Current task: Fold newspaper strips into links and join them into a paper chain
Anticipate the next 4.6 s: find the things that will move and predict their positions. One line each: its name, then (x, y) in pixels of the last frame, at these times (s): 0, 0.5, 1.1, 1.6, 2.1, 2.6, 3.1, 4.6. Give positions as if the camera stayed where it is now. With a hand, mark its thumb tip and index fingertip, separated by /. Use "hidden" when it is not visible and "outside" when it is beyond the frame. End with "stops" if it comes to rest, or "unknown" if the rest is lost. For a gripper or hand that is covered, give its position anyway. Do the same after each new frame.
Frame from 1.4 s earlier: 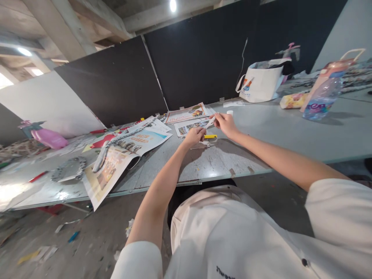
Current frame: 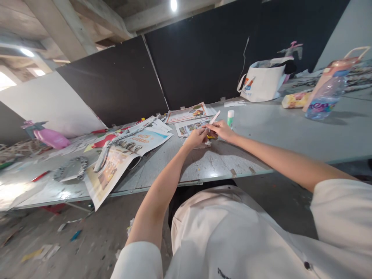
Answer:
folded newspaper strip: (213, 120) (211, 125) (212, 120) (212, 120) (211, 122) (209, 124) (205, 128) (206, 127)
left hand: (209, 129)/(206, 139) (209, 131)/(208, 139) (207, 131)/(205, 141) (207, 130)/(209, 137) (208, 129)/(208, 137) (207, 128)/(207, 137) (202, 122)/(205, 133) (206, 123)/(204, 134)
right hand: (204, 124)/(203, 130) (214, 112)/(213, 118) (205, 124)/(206, 133) (206, 123)/(203, 125) (206, 123)/(203, 124) (206, 124)/(203, 125) (209, 129)/(200, 126) (207, 128)/(202, 127)

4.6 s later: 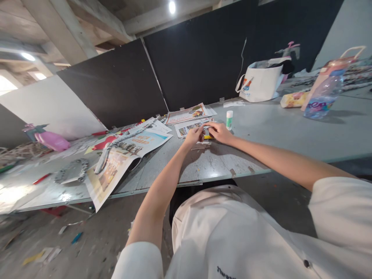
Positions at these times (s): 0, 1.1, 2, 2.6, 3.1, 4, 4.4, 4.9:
right hand: (206, 129)/(202, 127) (206, 122)/(211, 133) (204, 128)/(209, 135) (204, 126)/(210, 136) (205, 124)/(211, 136) (205, 126)/(209, 138) (205, 126)/(210, 139) (205, 126)/(213, 139)

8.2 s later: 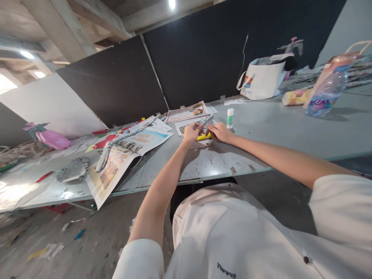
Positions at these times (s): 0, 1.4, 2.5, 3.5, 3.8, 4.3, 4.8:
right hand: (206, 123)/(208, 137) (204, 126)/(215, 138) (204, 128)/(210, 137) (205, 126)/(210, 136) (205, 126)/(211, 137) (203, 127)/(203, 127) (205, 124)/(206, 124)

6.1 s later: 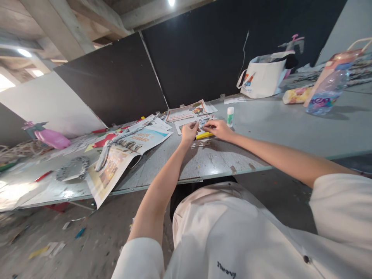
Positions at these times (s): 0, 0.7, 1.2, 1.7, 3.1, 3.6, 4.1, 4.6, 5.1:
left hand: (200, 122)/(200, 127) (202, 121)/(202, 126) (204, 124)/(204, 127) (203, 122)/(200, 126) (204, 123)/(203, 129) (209, 126)/(206, 132) (209, 124)/(207, 131) (206, 124)/(205, 131) (206, 121)/(205, 131)
right hand: (201, 129)/(202, 130) (202, 124)/(205, 129) (202, 126)/(206, 130) (202, 126)/(205, 125) (205, 121)/(207, 128) (204, 123)/(207, 130) (207, 125)/(200, 123) stops

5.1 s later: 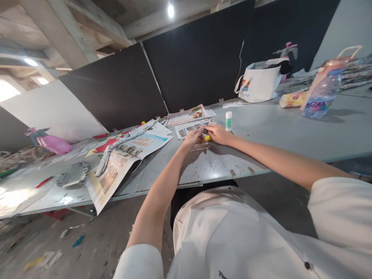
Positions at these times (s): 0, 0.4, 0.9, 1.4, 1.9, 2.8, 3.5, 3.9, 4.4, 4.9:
left hand: (205, 125)/(204, 135) (207, 128)/(206, 135) (207, 127)/(204, 136) (206, 130)/(205, 137) (206, 130)/(205, 137) (205, 130)/(203, 136) (207, 131)/(205, 136) (204, 132)/(205, 136) (204, 134)/(206, 135) (205, 131)/(206, 131)
right hand: (207, 131)/(198, 129) (204, 127)/(201, 130) (203, 126)/(204, 130) (203, 127)/(204, 131) (204, 126)/(207, 131) (204, 127)/(207, 132) (203, 127)/(206, 132) (203, 129)/(207, 133) (201, 131)/(203, 130) (201, 132)/(202, 130)

